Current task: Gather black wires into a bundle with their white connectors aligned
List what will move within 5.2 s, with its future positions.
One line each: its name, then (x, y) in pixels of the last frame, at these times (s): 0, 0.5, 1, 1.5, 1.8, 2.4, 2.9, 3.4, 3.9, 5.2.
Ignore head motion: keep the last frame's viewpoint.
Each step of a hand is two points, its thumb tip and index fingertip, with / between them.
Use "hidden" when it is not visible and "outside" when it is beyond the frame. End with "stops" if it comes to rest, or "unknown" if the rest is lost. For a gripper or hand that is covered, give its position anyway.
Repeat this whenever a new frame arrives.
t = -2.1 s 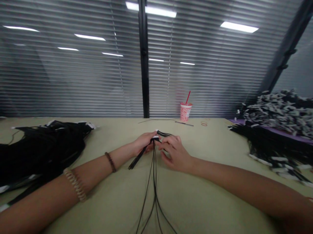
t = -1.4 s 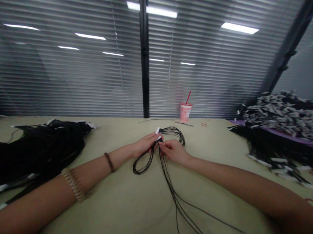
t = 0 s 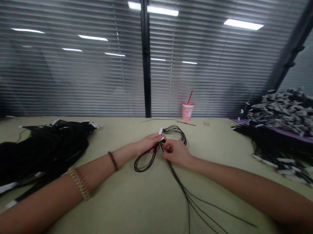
right hand: (166, 154)/(165, 152) (188, 115)/(186, 114) (209, 90)/(207, 89) (172, 132)/(172, 136) (169, 145)/(170, 149) (169, 145)/(169, 148) (168, 145)/(168, 148) (167, 144)/(167, 149) (166, 143)/(167, 146) (162, 146)/(162, 150)

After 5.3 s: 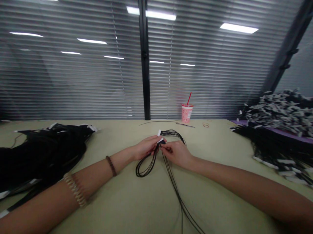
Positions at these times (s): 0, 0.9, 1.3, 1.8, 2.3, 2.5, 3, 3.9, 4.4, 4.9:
black wire bundle with white connectors: (159, 144) (158, 142) (159, 144) (160, 146) (159, 147) (160, 148) (160, 149) (161, 149) stops
left hand: (162, 137)/(166, 141) (161, 138)/(164, 143) (163, 138)/(164, 145) (164, 136)/(164, 149) (165, 137)/(164, 150) (165, 137)/(165, 150) (166, 138)/(165, 151) stops
right hand: (163, 149)/(163, 153) (211, 90)/(209, 90) (179, 120)/(178, 121) (166, 146)/(166, 150) stops

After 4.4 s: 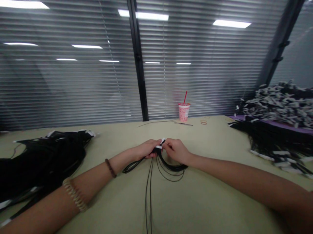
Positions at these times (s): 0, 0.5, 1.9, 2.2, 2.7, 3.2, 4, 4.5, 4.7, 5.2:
black wire bundle with white connectors: (158, 150) (159, 151) (155, 141) (154, 141) (153, 141) (153, 142) (153, 144) (155, 147) stops
left hand: (162, 139)/(162, 152) (164, 140)/(162, 153) (155, 132)/(160, 139) (155, 132)/(160, 139) (155, 132)/(160, 140) (155, 132)/(161, 140) (157, 134)/(160, 143) (158, 141)/(161, 148) (158, 141)/(161, 148) (158, 142)/(160, 151)
right hand: (165, 145)/(164, 150) (165, 145)/(165, 150) (161, 148)/(159, 152) (160, 151)/(159, 153) (158, 145)/(160, 157) (201, 97)/(197, 97) (176, 118)/(176, 121) (161, 144)/(162, 150) stops

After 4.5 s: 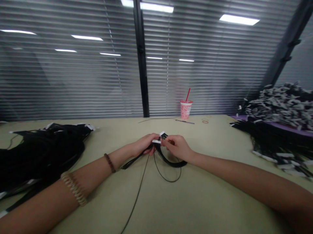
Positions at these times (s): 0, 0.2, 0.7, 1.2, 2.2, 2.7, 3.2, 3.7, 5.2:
right hand: (162, 141)/(163, 147) (163, 142)/(163, 148) (163, 142)/(164, 148) (164, 143)/(165, 149) (165, 144)/(167, 149) (165, 143)/(165, 148) (165, 145)/(164, 148) (166, 146)/(166, 150) (165, 149)/(167, 152)

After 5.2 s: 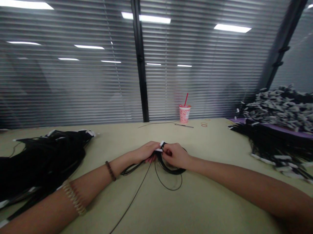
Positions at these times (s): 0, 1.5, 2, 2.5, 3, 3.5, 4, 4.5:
right hand: (164, 154)/(166, 157) (165, 155)/(165, 156) (164, 156)/(164, 156) (164, 150)/(161, 149) (161, 156)/(156, 148) (162, 156)/(159, 152) (164, 157)/(160, 143) (164, 157)/(158, 149)

